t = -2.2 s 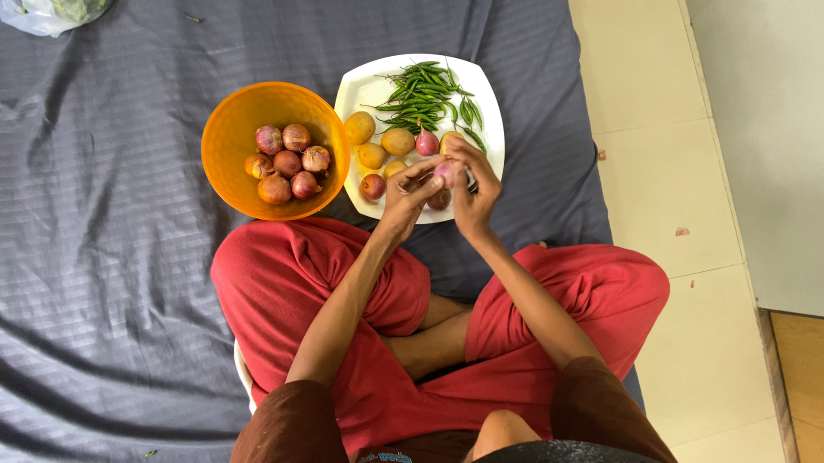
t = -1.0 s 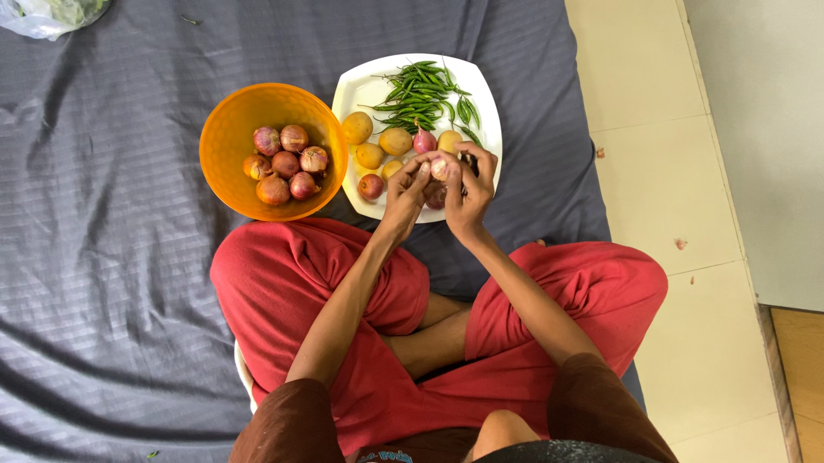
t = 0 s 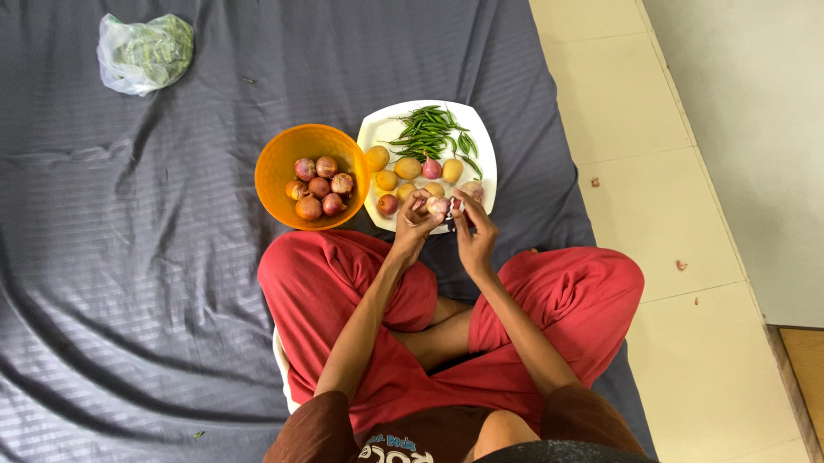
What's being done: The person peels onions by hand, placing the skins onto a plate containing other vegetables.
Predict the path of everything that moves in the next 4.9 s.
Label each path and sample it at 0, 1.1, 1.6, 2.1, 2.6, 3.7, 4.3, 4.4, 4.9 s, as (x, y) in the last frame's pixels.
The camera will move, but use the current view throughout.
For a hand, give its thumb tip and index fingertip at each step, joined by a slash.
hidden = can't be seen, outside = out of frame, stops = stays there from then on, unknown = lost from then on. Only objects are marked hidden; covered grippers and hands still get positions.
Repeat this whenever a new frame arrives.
pink-purple onion: (438, 207) (444, 201) (445, 207) (432, 201) (432, 199) (436, 200) (436, 197) (426, 188) (429, 169)
small red, black and white cloth: (455, 211) (471, 201) (471, 197) (459, 208) (449, 212) (457, 206) (474, 189) (480, 191) (479, 195)
left hand: (441, 216)/(431, 195) (433, 205)/(437, 188) (435, 212)/(435, 193) (422, 206)/(424, 193) (424, 205)/(428, 184) (432, 210)/(429, 184) (441, 208)/(431, 183) (434, 200)/(421, 176) (402, 177)/(404, 160)
right hand: (452, 210)/(458, 191) (465, 206)/(465, 192) (467, 201)/(462, 185) (456, 213)/(449, 200) (446, 215)/(441, 203) (451, 214)/(442, 201) (475, 192)/(474, 175) (483, 191)/(484, 173) (488, 189)/(488, 177)

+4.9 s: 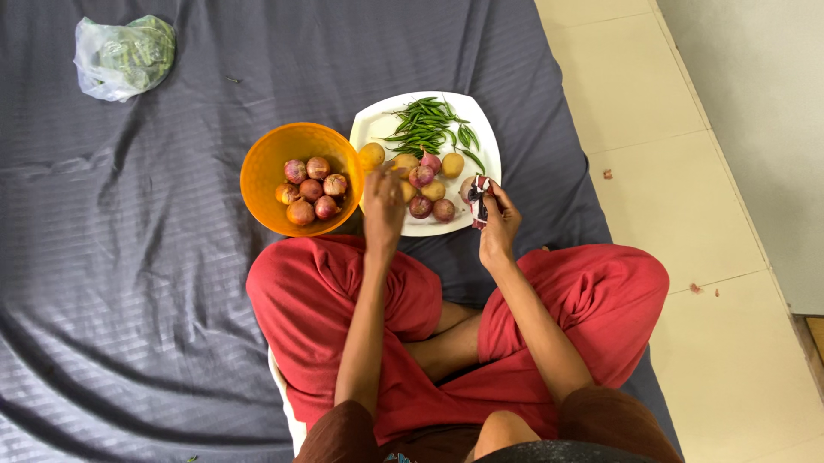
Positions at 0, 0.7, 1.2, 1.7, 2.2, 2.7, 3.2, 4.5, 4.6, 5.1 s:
reddish-brown onion: (318, 167) (323, 168) (412, 174) (451, 199) (443, 192) (443, 191) (446, 192) (441, 194) (441, 194) (434, 189)
small red, black and white cloth: (479, 201) (475, 202) (486, 197) (473, 188) (448, 208) (447, 209) (467, 194) (466, 199) (466, 199) (453, 201)
left hand: (399, 186)/(399, 169) (325, 169)/(315, 160) (411, 181)/(407, 163) (456, 215)/(451, 185) (442, 209)/(437, 178) (440, 211)/(437, 177) (450, 208)/(443, 176) (441, 203)/(444, 179) (442, 206)/(442, 178) (433, 197)/(430, 175)
right hand: (487, 194)/(486, 181) (486, 194)/(481, 183) (496, 192)/(497, 176) (465, 196)/(460, 180) (447, 218)/(432, 207) (439, 221)/(427, 211) (463, 204)/(455, 189) (464, 205)/(453, 189) (464, 204)/(454, 189) (455, 213)/(444, 204)

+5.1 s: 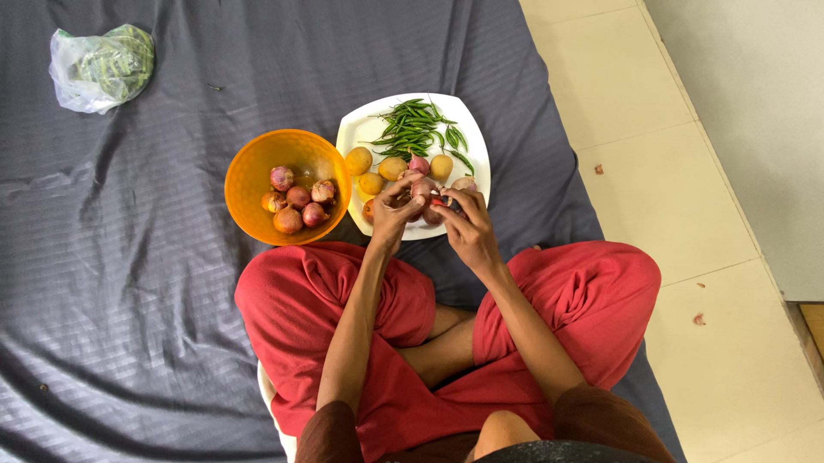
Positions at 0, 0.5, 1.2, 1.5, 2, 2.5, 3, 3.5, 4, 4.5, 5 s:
reddish-brown onion: (424, 190) (420, 186) (428, 193) (434, 193) (436, 197) (438, 200) (422, 187) (436, 197) (424, 188) (442, 198) (437, 198)
small red, black and white cloth: (443, 202) (440, 199) (445, 201) (456, 196) (458, 196) (453, 192) (446, 211) (465, 202) (450, 208) (457, 191) (446, 195)
left hand: (423, 199)/(419, 176) (422, 195)/(413, 174) (430, 207)/(427, 180) (428, 200)/(434, 181) (433, 210)/(431, 182) (436, 215)/(432, 183) (428, 204)/(414, 180) (435, 211)/(433, 185) (430, 200)/(415, 182) (441, 213)/(437, 186) (434, 208)/(429, 186)
right hand: (446, 214)/(434, 205) (445, 214)/(434, 200) (442, 214)/(435, 199) (456, 201)/(452, 184) (457, 202)/(452, 181) (455, 205)/(448, 190) (444, 214)/(441, 191) (456, 197)/(448, 178) (440, 209)/(444, 186) (458, 201)/(449, 181) (452, 209)/(440, 188)

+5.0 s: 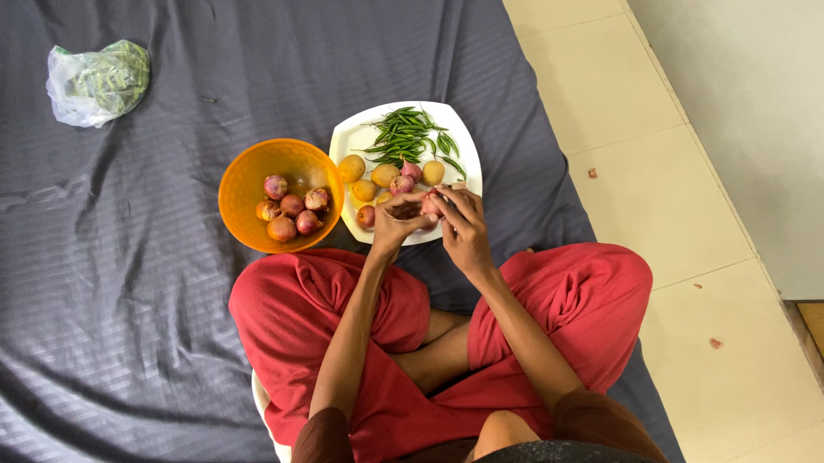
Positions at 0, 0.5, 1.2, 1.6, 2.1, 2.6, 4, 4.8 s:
reddish-brown onion: (433, 205) (425, 196) (431, 200) (425, 199) (413, 190) (436, 196) (437, 199) hidden
purple onion with flaky skin: (317, 199) (317, 199) (317, 199) (317, 199) (317, 199) (317, 199) (347, 168) (420, 189)
small red, black and white cloth: (440, 201) (452, 209) (453, 214) (450, 216) (436, 225) (470, 209) (469, 201) (432, 197)
left hand: (429, 214)/(425, 193) (420, 206)/(417, 185) (436, 215)/(423, 189) (430, 212)/(414, 190) (422, 202)/(406, 186) (437, 214)/(436, 197) (355, 180)/(338, 155) (423, 202)/(417, 176)
right hand: (447, 215)/(435, 194) (447, 214)/(440, 186) (442, 218)/(445, 190) (443, 220)/(444, 191) (434, 228)/(433, 204) (475, 203)/(477, 186) (467, 205)/(473, 180) (439, 217)/(427, 195)

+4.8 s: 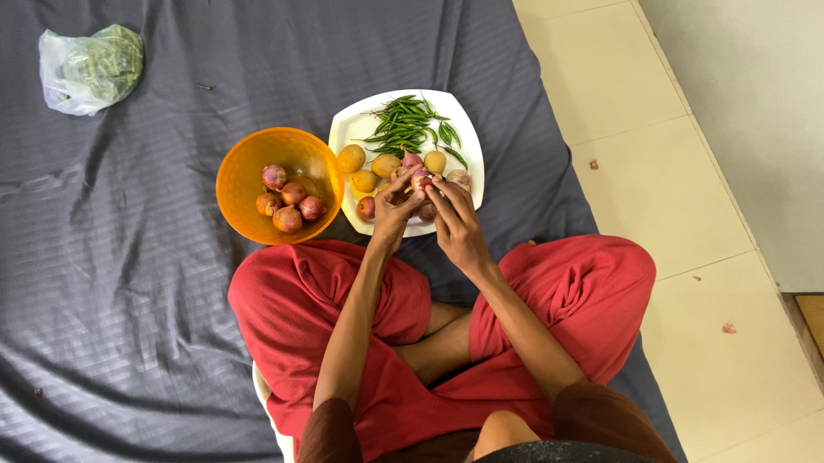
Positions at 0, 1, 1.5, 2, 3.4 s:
purple onion with flaky skin: (421, 180) (431, 191) (433, 195) (433, 197) (421, 190)
small red, black and white cloth: (433, 188) (448, 189) (453, 194) (454, 195) (433, 194)
left hand: (423, 193)/(417, 166) (432, 211)/(430, 177) (432, 216)/(428, 181) (430, 214)/(426, 177) (429, 208)/(419, 177)
right hand: (440, 209)/(428, 186) (450, 204)/(446, 176) (454, 206)/(451, 179) (455, 206)/(453, 181) (442, 212)/(424, 188)

